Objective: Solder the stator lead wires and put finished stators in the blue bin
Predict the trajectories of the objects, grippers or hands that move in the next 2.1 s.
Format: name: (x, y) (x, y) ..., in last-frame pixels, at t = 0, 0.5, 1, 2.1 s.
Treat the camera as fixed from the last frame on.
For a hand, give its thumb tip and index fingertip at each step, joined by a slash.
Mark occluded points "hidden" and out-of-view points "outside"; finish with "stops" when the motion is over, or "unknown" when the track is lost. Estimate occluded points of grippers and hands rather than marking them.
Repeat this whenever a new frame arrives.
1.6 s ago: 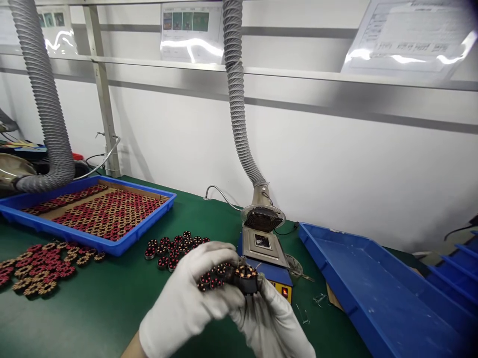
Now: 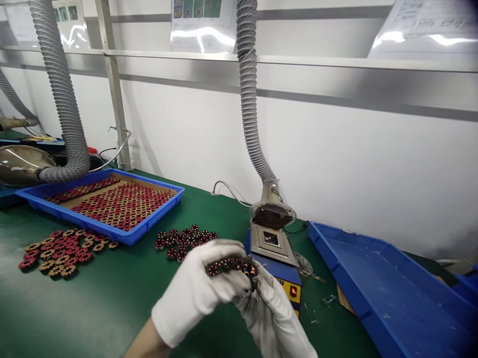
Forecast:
round stator with copper windings: (249, 274) (258, 276) (257, 282) (253, 285)
left hand: (238, 271)/(247, 259) (254, 301)/(260, 259) (231, 276)/(244, 264) (254, 281)/(258, 254)
right hand: (257, 277)/(248, 256) (280, 267)/(252, 262) (272, 281)/(257, 263) (241, 293)/(258, 289)

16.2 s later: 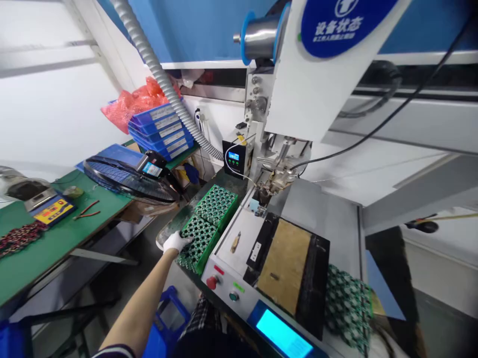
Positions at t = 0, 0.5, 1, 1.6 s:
green circuit board panel: (195, 242) (230, 256) (293, 254) (292, 254)
left hand: (189, 231)/(182, 231) (214, 247)/(206, 237) (288, 269)/(277, 241) (288, 268)/(275, 240)

